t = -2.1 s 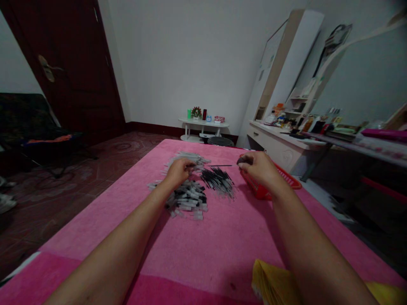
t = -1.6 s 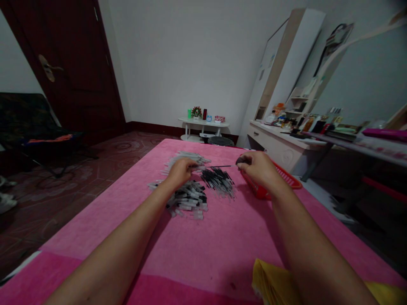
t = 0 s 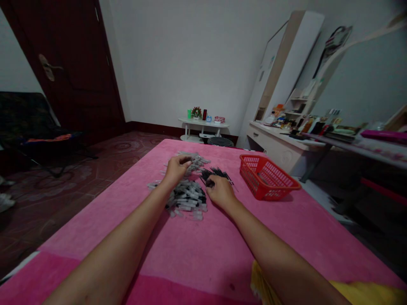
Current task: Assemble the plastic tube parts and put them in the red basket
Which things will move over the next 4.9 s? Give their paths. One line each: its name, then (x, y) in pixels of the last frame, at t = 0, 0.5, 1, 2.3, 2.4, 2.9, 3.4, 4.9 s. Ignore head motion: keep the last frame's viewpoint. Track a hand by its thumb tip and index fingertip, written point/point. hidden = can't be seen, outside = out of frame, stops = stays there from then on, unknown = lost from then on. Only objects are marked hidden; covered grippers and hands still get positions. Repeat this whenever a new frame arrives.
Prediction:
translucent pen barrel: (188, 160) (202, 172) (202, 172) (206, 174) (205, 174) (207, 175) (205, 175) (189, 158)
left hand: (193, 163)/(194, 159) (200, 175)/(206, 172) (200, 175)/(207, 173) (200, 176)/(207, 174) (201, 176)/(208, 174) (201, 177)/(208, 175) (201, 177)/(208, 175) (195, 158)/(191, 156)
right hand: (208, 187)/(207, 185) (216, 173)/(218, 170) (215, 175)/(216, 172) (214, 173)/(216, 178) (215, 174)/(217, 179) (215, 172)/(217, 182) (215, 174)/(217, 180) (213, 180)/(211, 179)

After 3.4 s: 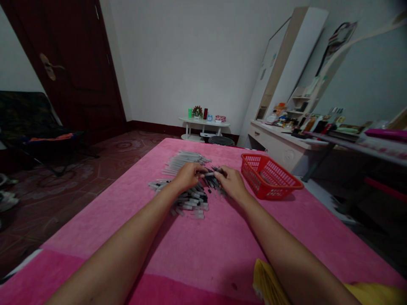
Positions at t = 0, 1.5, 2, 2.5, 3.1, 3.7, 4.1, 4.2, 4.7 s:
translucent pen barrel: (207, 174) (190, 157) (191, 159) (195, 163) (202, 161) (263, 164) hidden hidden hidden
translucent pen cap: hidden (213, 177) (215, 172) (218, 171) (219, 172) hidden hidden hidden hidden
left hand: (203, 176)/(209, 174) (197, 157)/(192, 155) (198, 158)/(191, 156) (200, 159)/(196, 160) (206, 160)/(202, 159) (175, 171)/(178, 167) (176, 175)/(179, 173) (175, 175)/(179, 173) (177, 172)/(180, 171)
right hand: (216, 173)/(218, 179) (214, 179)/(213, 178) (217, 173)/(215, 171) (219, 170)/(216, 170) (219, 173)/(221, 175) (269, 163)/(277, 164) (261, 167)/(267, 170) (257, 164)/(260, 166) (214, 190)/(214, 188)

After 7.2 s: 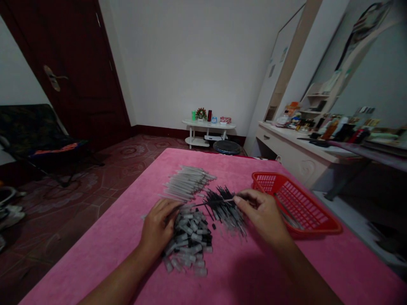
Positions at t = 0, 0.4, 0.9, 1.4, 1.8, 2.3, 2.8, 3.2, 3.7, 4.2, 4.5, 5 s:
red plastic basket: (294, 205) (294, 205) (281, 204) (275, 202) (288, 201) stops
right hand: (235, 198)/(234, 203) (251, 191)/(248, 190) (319, 206)/(312, 202) (308, 192)/(306, 184) (255, 193)/(248, 188) (214, 212)/(212, 211) (212, 214)/(212, 214) (207, 221)/(208, 218) (204, 206)/(204, 203) (202, 207)/(204, 203) (202, 206)/(205, 204) (202, 205)/(203, 199)

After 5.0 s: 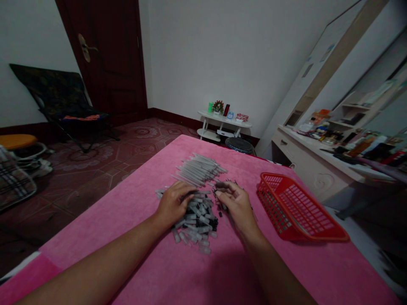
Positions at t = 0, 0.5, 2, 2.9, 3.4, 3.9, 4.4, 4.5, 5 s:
translucent pen barrel: (199, 192) (200, 193) (201, 197) (174, 174) (179, 178) (179, 177) (180, 180) (180, 180) (184, 186)
left hand: (194, 195)/(199, 192) (193, 196)/(199, 192) (192, 197)/(199, 195) (183, 176)/(179, 174) (186, 179)/(180, 175) (186, 181)/(183, 177) (189, 183)/(184, 180) (189, 183)/(185, 180) (193, 187)/(187, 186)
right hand: (216, 192)/(217, 187) (215, 194)/(212, 191) (214, 195)/(215, 205) (222, 202)/(223, 201) (227, 200)/(226, 200) (215, 206)/(211, 201) (211, 199)/(210, 195) (211, 199)/(208, 194) (210, 199)/(208, 198)

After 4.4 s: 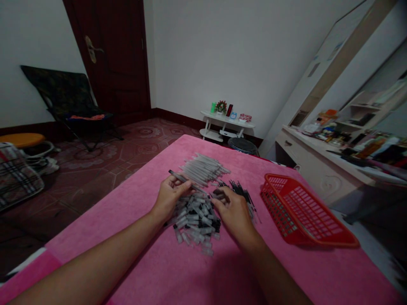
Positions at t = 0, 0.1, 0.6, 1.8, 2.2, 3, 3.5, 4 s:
translucent pen barrel: (183, 180) (183, 180) (187, 187) (195, 197) (284, 170) hidden hidden hidden
translucent pen cap: (213, 197) (212, 198) (210, 198) (216, 207) hidden hidden hidden hidden
translucent pen barrel: hidden hidden hidden hidden hidden (180, 189) (181, 183) (184, 180)
left hand: (192, 183)/(187, 180) (192, 183)/(188, 180) (197, 188)/(190, 186) (204, 201)/(195, 196) (187, 175)/(187, 173) (181, 193)/(183, 192) (181, 185)/(182, 186) (177, 185)/(185, 182)
right hand: (214, 199)/(213, 196) (214, 200)/(211, 195) (213, 200)/(211, 199) (216, 211)/(216, 215) (301, 181)/(300, 179) (289, 191)/(292, 194) (241, 207)/(246, 208) (261, 196)/(261, 199)

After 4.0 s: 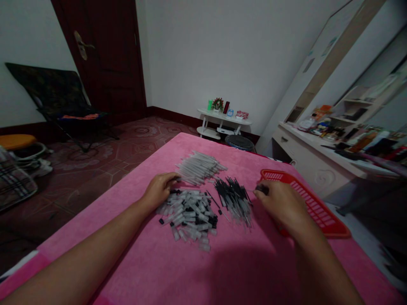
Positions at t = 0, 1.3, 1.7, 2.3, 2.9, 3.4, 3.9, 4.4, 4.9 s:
translucent pen barrel: (180, 178) (184, 180) (192, 185) (179, 175) (191, 184) (193, 188) (196, 192) stops
thin black pen refill: (247, 190) (218, 186) (209, 190) hidden hidden hidden hidden hidden hidden
left hand: (173, 183)/(182, 180) (176, 184)/(184, 183) (182, 187)/(188, 186) (178, 180)/(183, 179) (183, 187)/(188, 185) (185, 190)/(190, 188) (186, 192)/(192, 189) stops
right hand: (257, 191)/(257, 194) (237, 189)/(236, 192) (220, 194)/(218, 195) (221, 212)/(217, 209) (213, 194)/(212, 194) (211, 195)/(212, 194) (214, 197)/(210, 195) (214, 193)/(214, 200) (214, 194)/(214, 199)

